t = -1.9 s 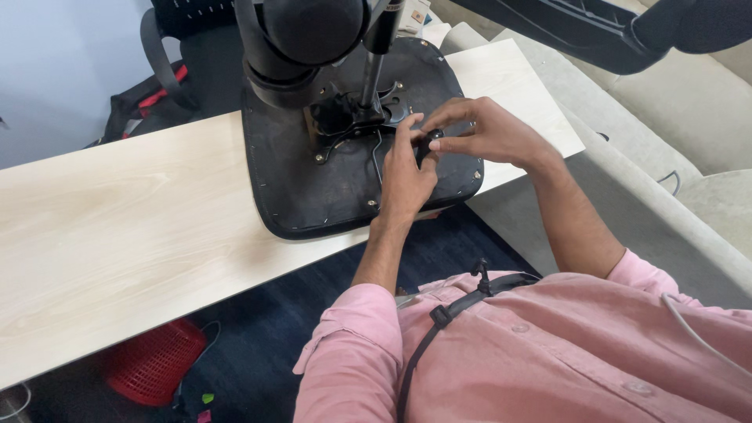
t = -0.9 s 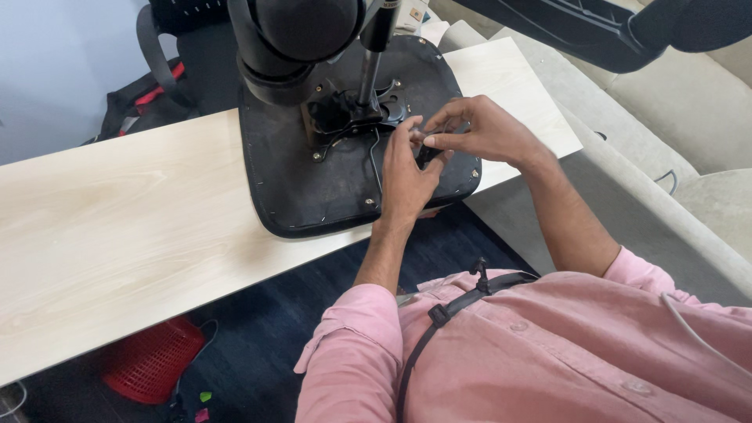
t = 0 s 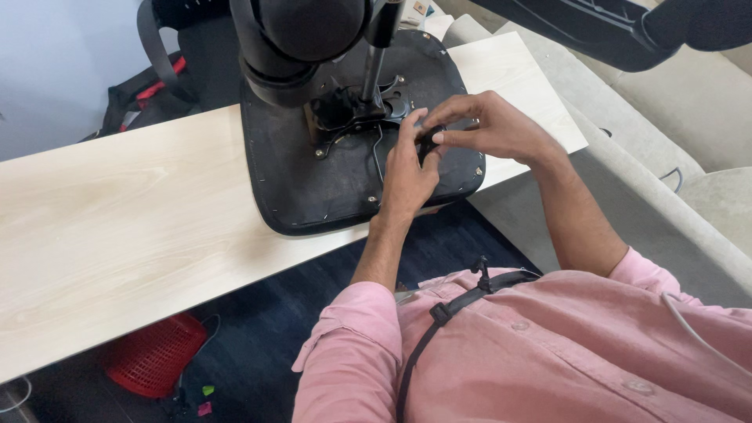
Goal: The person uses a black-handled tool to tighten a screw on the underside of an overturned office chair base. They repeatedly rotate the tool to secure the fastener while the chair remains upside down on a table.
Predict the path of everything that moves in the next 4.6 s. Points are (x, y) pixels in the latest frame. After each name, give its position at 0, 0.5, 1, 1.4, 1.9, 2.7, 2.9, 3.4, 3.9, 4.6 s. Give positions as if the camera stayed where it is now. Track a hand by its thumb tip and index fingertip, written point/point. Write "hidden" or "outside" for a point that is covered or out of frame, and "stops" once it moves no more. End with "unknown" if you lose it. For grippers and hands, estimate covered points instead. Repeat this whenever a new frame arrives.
left hand: (444, 149)/(425, 107) (448, 149)/(422, 108) (447, 154)/(422, 114) (452, 156)/(421, 116) (448, 150)/(427, 110) (446, 151)/(429, 109) (454, 153)/(425, 109) (445, 153)/(427, 114) (443, 153)/(423, 113) (445, 157)/(429, 125)
right hand: (434, 141)/(425, 129) (438, 141)/(428, 128) (435, 130)/(437, 130) (437, 137)/(440, 133) (437, 140)/(428, 127) (442, 142)/(433, 128) (444, 141)/(448, 132) (439, 143)/(433, 130) (438, 143)/(430, 126) (440, 150)/(428, 133)

